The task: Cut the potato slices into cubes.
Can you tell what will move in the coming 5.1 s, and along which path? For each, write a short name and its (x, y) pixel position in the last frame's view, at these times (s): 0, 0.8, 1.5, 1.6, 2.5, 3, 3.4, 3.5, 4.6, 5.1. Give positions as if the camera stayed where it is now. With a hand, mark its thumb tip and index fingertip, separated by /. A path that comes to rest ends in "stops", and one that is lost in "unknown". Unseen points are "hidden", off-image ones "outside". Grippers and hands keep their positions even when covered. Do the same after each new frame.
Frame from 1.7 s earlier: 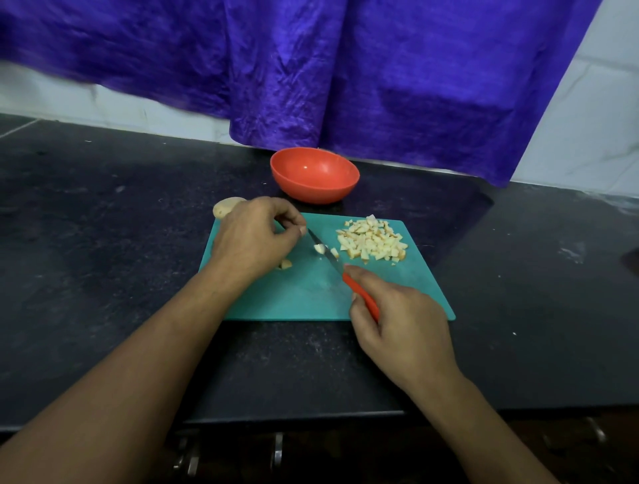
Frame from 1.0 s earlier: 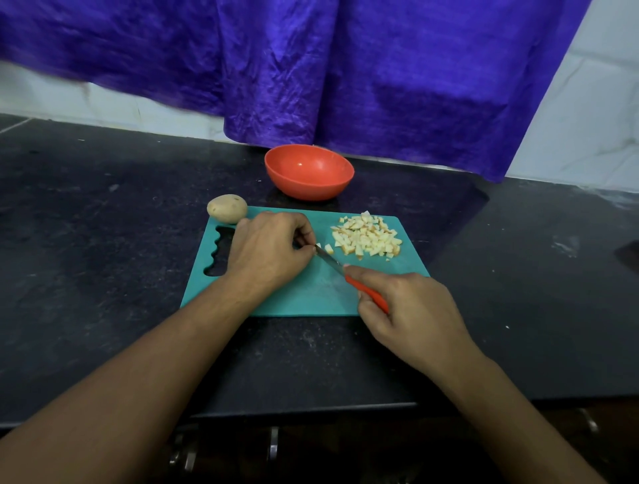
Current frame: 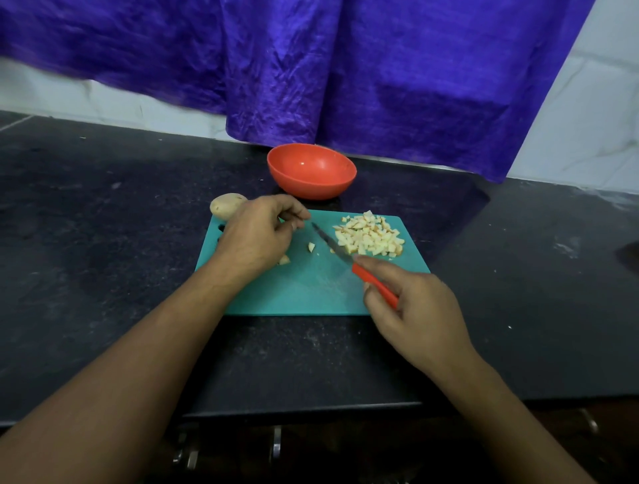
knife with orange handle: (354, 266) (364, 246) (349, 250) (349, 250) (351, 257) (349, 256) (357, 251) (356, 251) (341, 262) (360, 256)
small potato strips: (285, 260) (285, 260) hidden hidden (327, 246) (329, 244) (331, 242) (330, 242) hidden (314, 243)
left hand: (291, 222)/(308, 216) (283, 207)/(293, 205) (293, 261)/(294, 250) (299, 259)/(301, 250) (327, 243)/(320, 240) (328, 242)/(326, 233) (330, 240)/(324, 234) (328, 240)/(325, 234) (322, 237)/(324, 240) (301, 230)/(308, 224)
right hand: (369, 284)/(356, 254) (375, 262)/(367, 231) (362, 268)/(354, 237) (361, 267)/(354, 237) (362, 271)/(351, 241) (359, 270)/(349, 242) (365, 266)/(359, 238) (364, 267)/(358, 239) (347, 270)/(336, 242) (367, 270)/(361, 241)

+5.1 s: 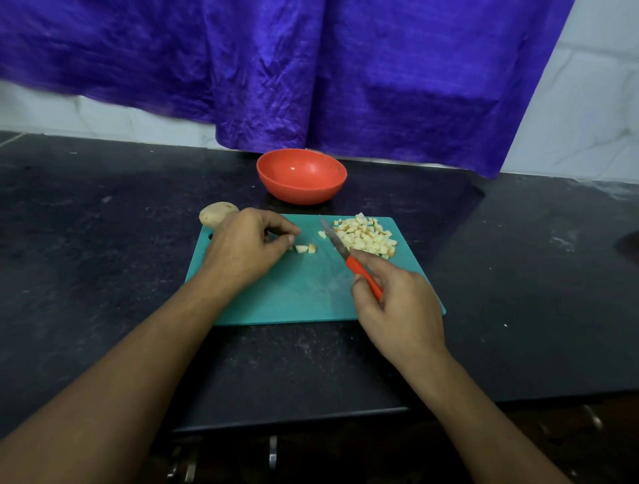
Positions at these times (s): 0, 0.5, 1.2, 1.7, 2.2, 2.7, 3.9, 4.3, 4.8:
knife with orange handle: (349, 259) (350, 265) (334, 260) (328, 269) (330, 270) (347, 259) stops
thin potato slices: hidden hidden hidden hidden hidden hidden (251, 241) (260, 242) (285, 245)
left hand: (291, 236)/(298, 230) (305, 249)/(302, 242) (313, 245)/(301, 242) (311, 245)/(307, 243) (279, 229)/(288, 220) (285, 247)/(292, 242) (245, 220)/(248, 214) (259, 243)/(255, 234) (297, 246)/(286, 232)
right hand: (356, 274)/(350, 244) (356, 277)/(347, 253) (339, 276)/(331, 247) (335, 279)/(323, 250) (338, 285)/(327, 257) (355, 274)/(348, 245) (351, 276)/(345, 249) stops

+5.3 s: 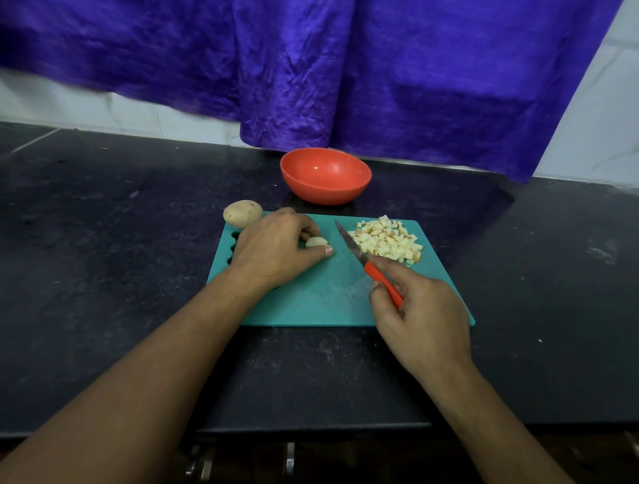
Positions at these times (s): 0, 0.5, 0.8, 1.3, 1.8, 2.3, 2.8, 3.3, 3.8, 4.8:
knife with orange handle: (367, 264) (357, 264) (337, 258) (356, 269) (333, 263) (355, 262) (358, 265) (379, 250) (390, 245) (378, 251)
thin potato slices: (318, 244) (320, 243) (317, 243) (316, 243) (316, 243) (317, 241) (339, 229) (345, 227) (344, 231) (343, 238)
left hand: (334, 245)/(320, 233) (329, 244)/(317, 232) (320, 244)/(313, 234) (323, 245)/(316, 237) (315, 245)/(311, 238) (313, 246)/(311, 240) (283, 211)/(291, 213) (290, 214)/(298, 216) (349, 224)/(350, 223) (343, 236)/(335, 234)
right hand: (376, 281)/(367, 251) (363, 280)/(355, 250) (343, 270)/(333, 239) (364, 282)/(353, 252) (339, 275)/(328, 243) (364, 277)/(356, 247) (366, 279)/(353, 248) (387, 267)/(381, 236) (395, 261)/(393, 233) (384, 265)/(380, 236)

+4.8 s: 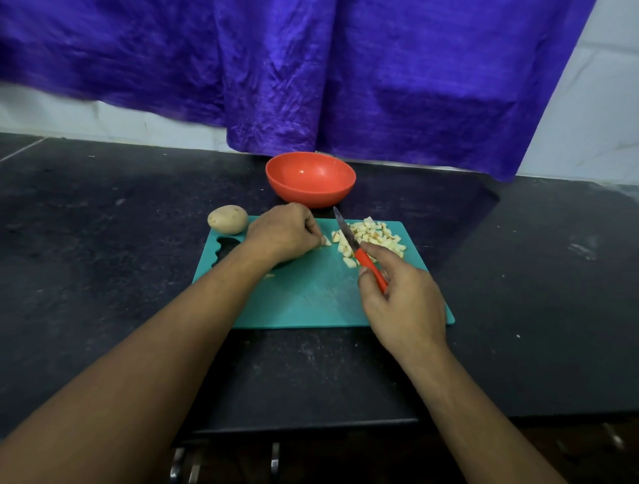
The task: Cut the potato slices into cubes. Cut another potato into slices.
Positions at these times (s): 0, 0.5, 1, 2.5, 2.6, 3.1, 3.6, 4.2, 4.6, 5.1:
knife with orange handle: (358, 252) (354, 254) (319, 264) (332, 268) (310, 284) (335, 276) (344, 268) (342, 262) (337, 252) (328, 253)
small unpeeled potato: (228, 220) (228, 220) (228, 220) (228, 220) (228, 220) (228, 220) (229, 220) (283, 245) stops
thin potato slices: (326, 240) (312, 244) (303, 252) hidden hidden hidden hidden hidden hidden hidden
left hand: (327, 238)/(319, 236) (309, 239)/(307, 238) (292, 247)/(294, 251) (276, 216)/(279, 216) (257, 207)/(260, 208) (215, 208)/(218, 203) (241, 231)/(231, 201) (294, 262)/(281, 233) stops
right hand: (364, 266)/(361, 238) (359, 269)/(354, 239) (325, 278)/(316, 248) (342, 284)/(331, 254) (327, 300)/(310, 270) (340, 289)/(328, 261) (350, 281)/(343, 250) (350, 280)/(343, 248) (344, 273)/(340, 240) (342, 270)/(332, 239)

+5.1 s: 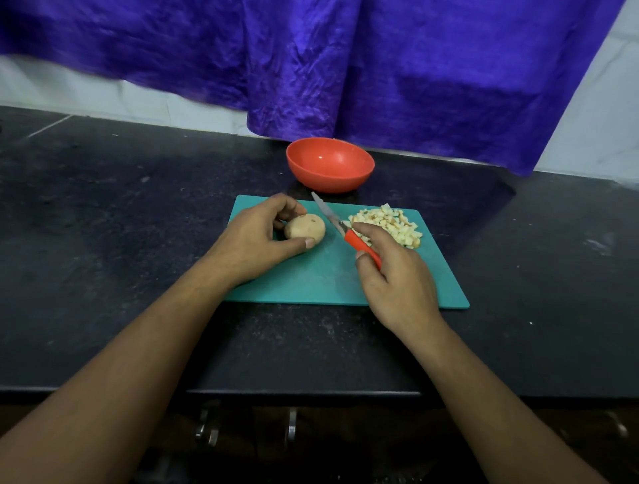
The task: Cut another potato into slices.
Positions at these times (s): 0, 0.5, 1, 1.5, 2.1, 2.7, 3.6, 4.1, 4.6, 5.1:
knife with orange handle: (348, 234) (345, 231) (336, 232) (343, 233) (337, 236) (323, 232) (326, 247) (328, 252) (325, 257) (333, 252)
cut potato end piece: hidden hidden hidden hidden hidden hidden hidden hidden (325, 229) (336, 222)
right hand: (362, 252)/(353, 221) (359, 249)/(347, 220) (348, 251)/(341, 219) (350, 251)/(347, 216) (344, 254)/(339, 217) (334, 259)/(327, 216) (331, 255)/(321, 219) (334, 262)/(324, 227) (328, 262)/(316, 232) (341, 261)/(331, 233)

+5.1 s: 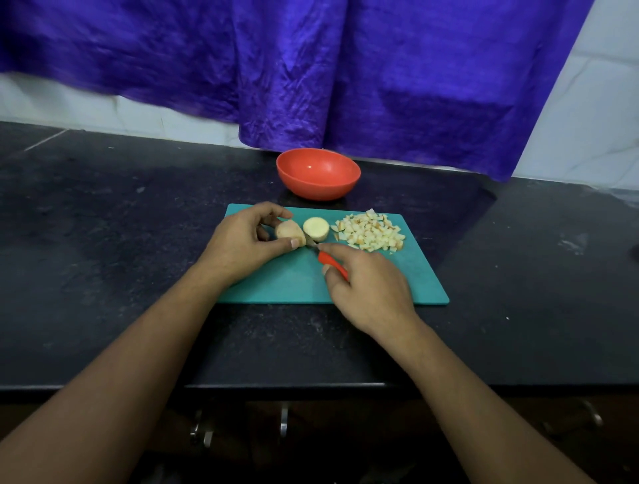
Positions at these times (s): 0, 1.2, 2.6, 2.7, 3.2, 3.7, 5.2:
knife with orange handle: (321, 254) (324, 237) (346, 229) (352, 227) (353, 227) (351, 227) (330, 252)
small unpeeled potato: (290, 234) (279, 240) (294, 241) (294, 241) (294, 241) (294, 241) (301, 242)
cut potato end piece: (316, 229) (316, 229) (316, 229) (316, 229) (317, 219) (293, 211) (291, 211)
left hand: (299, 243)/(291, 219) (284, 247)/(286, 227) (313, 230)/(302, 212) (328, 227)/(316, 205) (326, 221)/(311, 208) (300, 210)/(286, 198) (310, 247)/(302, 232)
right hand: (328, 262)/(318, 237) (328, 246)/(326, 217) (348, 238)/(348, 214) (354, 237)/(355, 215) (354, 236)/(355, 215) (352, 238)/(352, 216) (333, 264)/(327, 231)

